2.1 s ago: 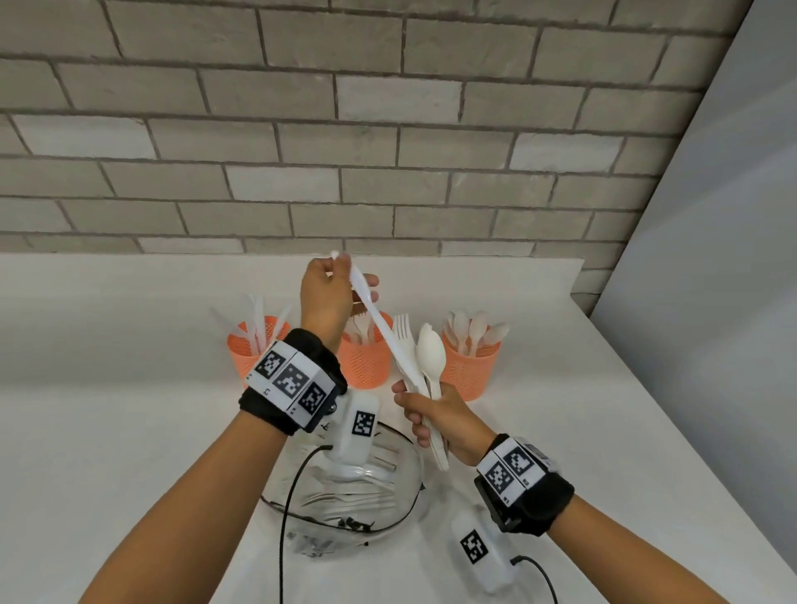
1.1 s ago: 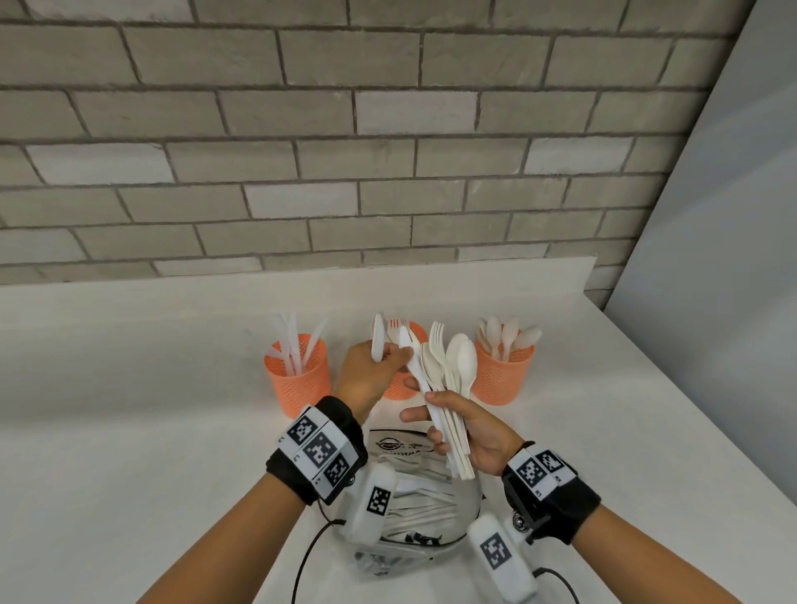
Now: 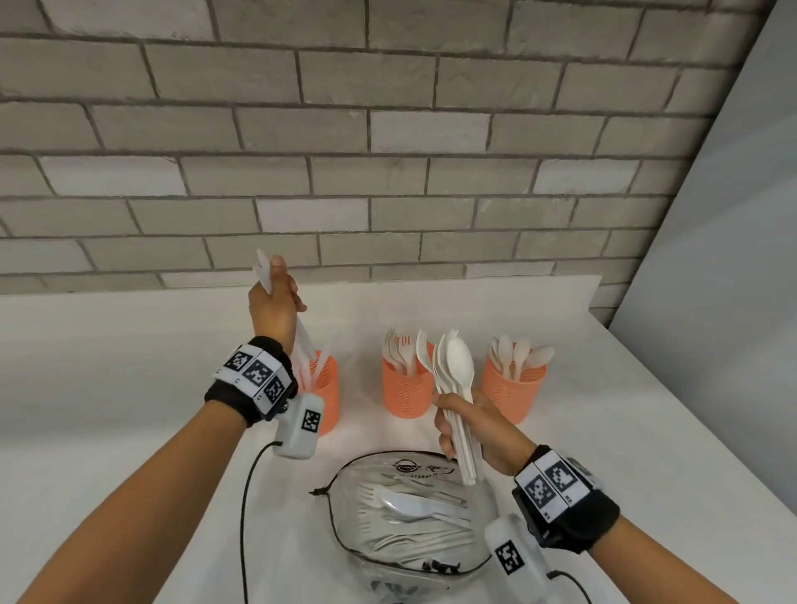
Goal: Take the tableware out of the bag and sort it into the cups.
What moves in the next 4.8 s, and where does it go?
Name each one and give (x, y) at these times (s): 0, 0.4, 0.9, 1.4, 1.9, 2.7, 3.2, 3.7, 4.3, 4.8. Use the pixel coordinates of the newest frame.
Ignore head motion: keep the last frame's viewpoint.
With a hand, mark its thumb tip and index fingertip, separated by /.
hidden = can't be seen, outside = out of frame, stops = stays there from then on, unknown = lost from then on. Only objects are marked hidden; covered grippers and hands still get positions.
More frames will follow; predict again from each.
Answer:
bunch of white plastic cutlery: (457, 399) (447, 402) (442, 402) (455, 416) (465, 417) (467, 419) (461, 423) (463, 425) (466, 412) (471, 420)
white plastic knives: (284, 311) (312, 357) (301, 365) stops
bunch of white plastic forks: hidden hidden hidden (401, 387) (409, 420) (360, 372) (397, 382) (403, 405) (396, 364) (413, 359)
left hand: (277, 256)/(295, 286) (326, 316)/(325, 328) (375, 330)/(385, 332) (373, 340)/(398, 344) (435, 377)/(438, 387) (380, 341)/(387, 352) (432, 378)/(431, 386) (421, 380)/(423, 382) (430, 362)/(428, 359) (422, 346)/(418, 347)
right hand: (430, 396)/(433, 404) (417, 400)/(413, 404) (414, 396)/(397, 384) (426, 404)/(404, 399) (442, 415)/(420, 413) (436, 413)/(421, 401) (437, 396)/(417, 401) (437, 404)/(428, 419) (449, 414)/(442, 417) (447, 419)/(439, 422)

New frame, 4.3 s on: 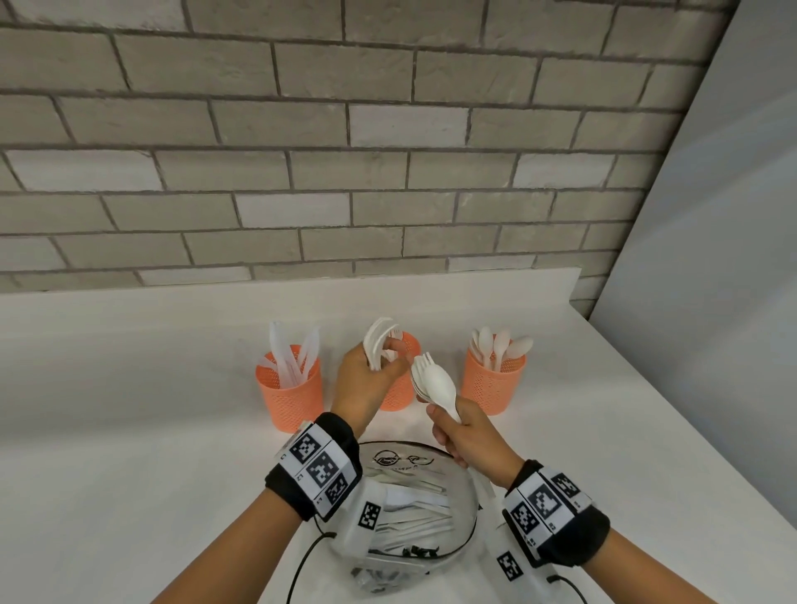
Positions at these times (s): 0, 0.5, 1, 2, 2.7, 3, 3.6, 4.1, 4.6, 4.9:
bunch of white plastic cutlery: (445, 401) (449, 409) (449, 410) (533, 314) (486, 345) hidden hidden hidden hidden hidden
bunch of white plastic forks: (375, 355) (392, 350) (393, 374) (380, 295) (408, 339) (409, 345) hidden hidden hidden hidden
bunch of white plastic cutlery: hidden hidden hidden hidden hidden hidden (380, 497) (380, 497) (379, 485) (381, 480)
clear plastic bag with black trim: (398, 514) (398, 514) (398, 514) (398, 514) (398, 514) (398, 514) (386, 518) (390, 500) stops
left hand: (409, 352)/(406, 350) (401, 338)/(397, 338) (415, 348)/(418, 353) (384, 263)/(390, 293) (397, 314)/(407, 309) (396, 300)/(410, 294) (380, 447)/(377, 447) (342, 485)/(359, 423) (332, 472)/(364, 412) (334, 465)/(354, 415)
right hand: (428, 403)/(421, 407) (426, 408)/(419, 411) (424, 404)/(418, 410) (518, 287)/(522, 315) (501, 336)/(482, 323) (498, 332)/(484, 314) (390, 510)/(398, 508) (399, 508)/(412, 435) (385, 510)/(379, 448) (390, 504)/(390, 454)

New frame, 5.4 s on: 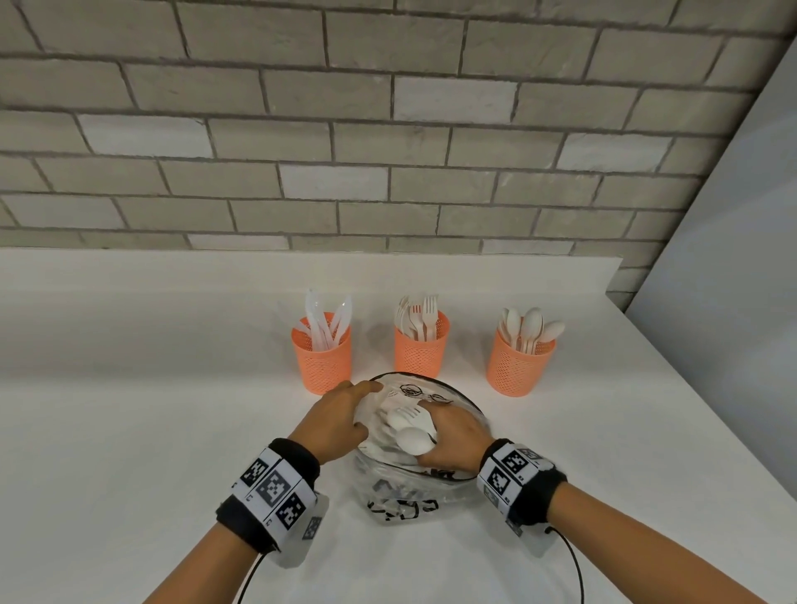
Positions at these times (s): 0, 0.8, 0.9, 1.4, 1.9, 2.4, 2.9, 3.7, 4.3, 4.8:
bunch of white plastic cutlery: (413, 431) (425, 416) (426, 417) (434, 345) (421, 308) (420, 321) (424, 319) (439, 345) (447, 349) (451, 348)
white plastic knives: hidden hidden hidden hidden hidden hidden hidden hidden (411, 312) (376, 303)
left hand: (364, 421)/(383, 377) (366, 417)/(383, 380) (366, 418)/(382, 382) (376, 355)/(390, 355) (395, 343)/(424, 341) (405, 348)/(420, 345) (412, 354)/(431, 358) (413, 291)/(408, 294) (408, 283)/(407, 294) (419, 285)/(422, 285)
right hand: (405, 455)/(410, 419) (414, 441)/(425, 432) (415, 438)/(429, 431) (418, 345)/(418, 348) (390, 310)/(407, 305) (388, 333)/(400, 319) (391, 334)/(393, 329) (401, 365)/(413, 357) (406, 365)/(411, 359) (414, 377)/(427, 368)

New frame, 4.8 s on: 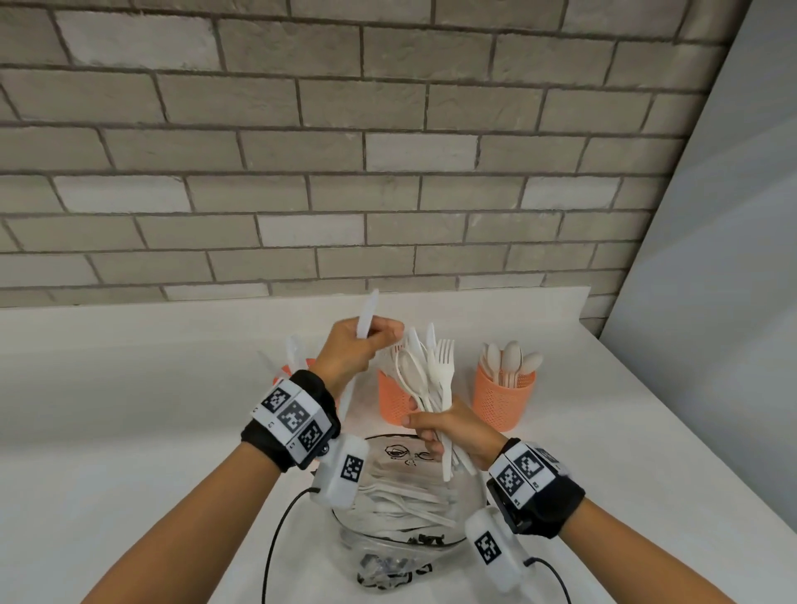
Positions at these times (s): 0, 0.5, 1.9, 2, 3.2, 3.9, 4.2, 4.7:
bunch of white plastic cutlery: (432, 396) (431, 398) (420, 383) (419, 385) (413, 393) (432, 387) stops
white plastic knives: (357, 349) (367, 356) (369, 335) (371, 336) (364, 342) (265, 305) (286, 331) (307, 361)
left hand: (399, 329)/(402, 328) (397, 318)/(395, 323) (386, 321)/(379, 324) (401, 328)/(392, 331) (380, 302)/(388, 322) (269, 244)/(277, 278) (292, 280)/(298, 312) (310, 318)/(318, 322)
right hand: (399, 421)/(412, 411) (402, 426)/(410, 417) (421, 409)/(426, 389) (420, 408)/(425, 391) (388, 413)/(389, 408) (399, 380)/(399, 386) (398, 392)/(399, 393) (400, 392)/(405, 395)

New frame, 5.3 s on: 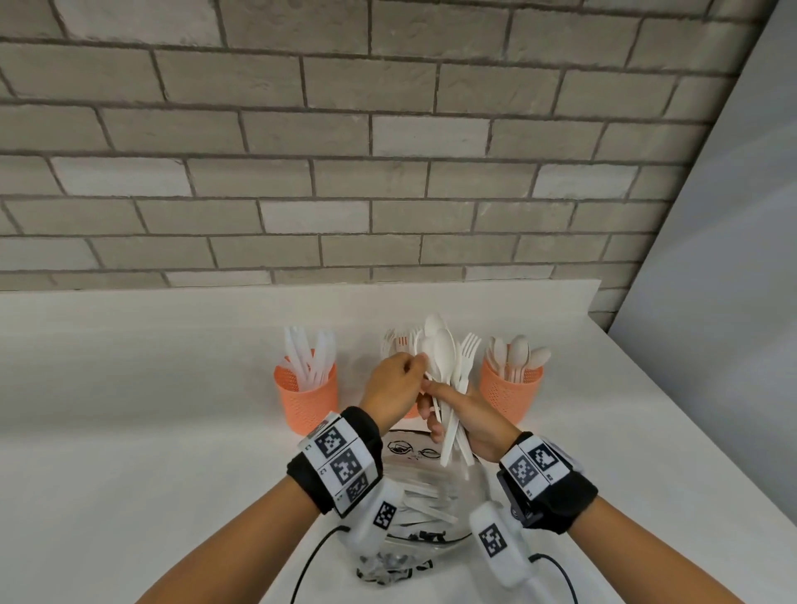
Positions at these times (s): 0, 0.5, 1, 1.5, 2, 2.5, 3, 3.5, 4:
bunch of white plastic cutlery: (448, 386) (479, 392) (476, 396) (478, 390) (472, 377) (481, 383) (486, 388) (483, 399) (482, 388)
bunch of white plastic forks: hidden (388, 369) (431, 391) (376, 355) (440, 346) (447, 345) (376, 348) (408, 368) (411, 350)
left hand: (423, 350)/(426, 377) (404, 327)/(412, 323) (443, 342)/(450, 365) (373, 315)/(378, 309) (479, 356)/(465, 342) (485, 354)/(471, 344) (380, 302)/(385, 308) (443, 336)/(439, 351) (428, 340)/(442, 343)
right hand: (416, 378)/(413, 393) (455, 383)/(438, 380) (448, 386)/(437, 401) (450, 392)/(446, 372) (457, 383)/(450, 372) (464, 392)/(460, 377) (459, 384)/(465, 400) (466, 374)/(442, 398) (466, 376)/(462, 385)

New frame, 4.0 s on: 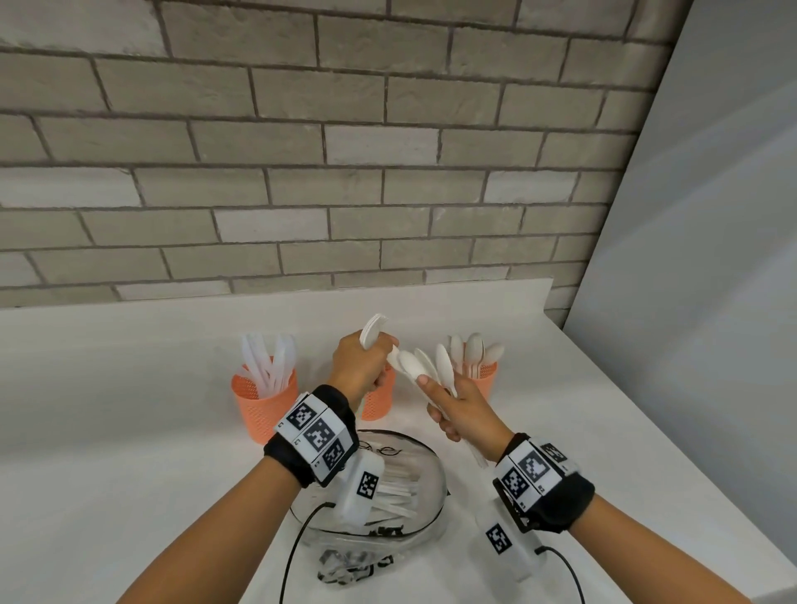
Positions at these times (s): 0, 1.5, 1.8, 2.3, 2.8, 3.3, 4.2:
bunch of white plastic cutlery: (435, 384) (526, 318) (508, 338) (481, 351) hidden hidden hidden
bunch of white plastic forks: (367, 351) (345, 305) (354, 320) (373, 338) hidden hidden hidden
bunch of white plastic cutlery: hidden (370, 497) (370, 497) (370, 497) (370, 497) (370, 497) (340, 490)
left hand: (383, 341)/(397, 343) (339, 249)/(352, 285) (357, 274)/(358, 309) (383, 308)/(376, 312) (396, 334)/(373, 313) (383, 315)/(370, 299) (305, 498)/(324, 450)
right hand: (419, 372)/(416, 382) (513, 281)/(519, 304) (489, 306)/(493, 326) (461, 341)/(482, 318) (457, 343)/(455, 331) (435, 347)/(423, 331) (350, 522)/(353, 454)

